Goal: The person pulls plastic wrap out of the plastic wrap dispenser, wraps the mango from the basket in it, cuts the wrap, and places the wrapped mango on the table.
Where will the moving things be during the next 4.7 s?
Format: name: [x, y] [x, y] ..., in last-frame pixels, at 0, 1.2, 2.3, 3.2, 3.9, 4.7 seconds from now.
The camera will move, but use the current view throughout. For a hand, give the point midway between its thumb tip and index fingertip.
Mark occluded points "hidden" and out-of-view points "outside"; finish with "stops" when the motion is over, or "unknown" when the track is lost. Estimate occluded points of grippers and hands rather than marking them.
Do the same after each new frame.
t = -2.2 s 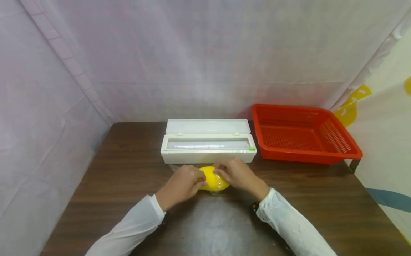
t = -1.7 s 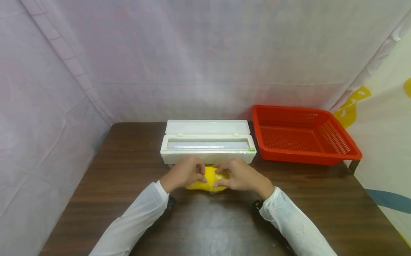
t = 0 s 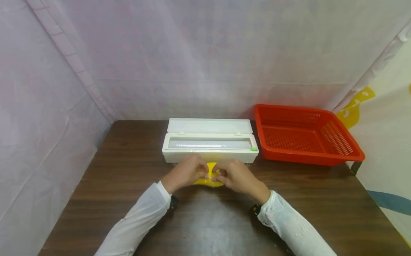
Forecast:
right hand: [212, 177] [215, 178] [218, 175] [216, 170] stops

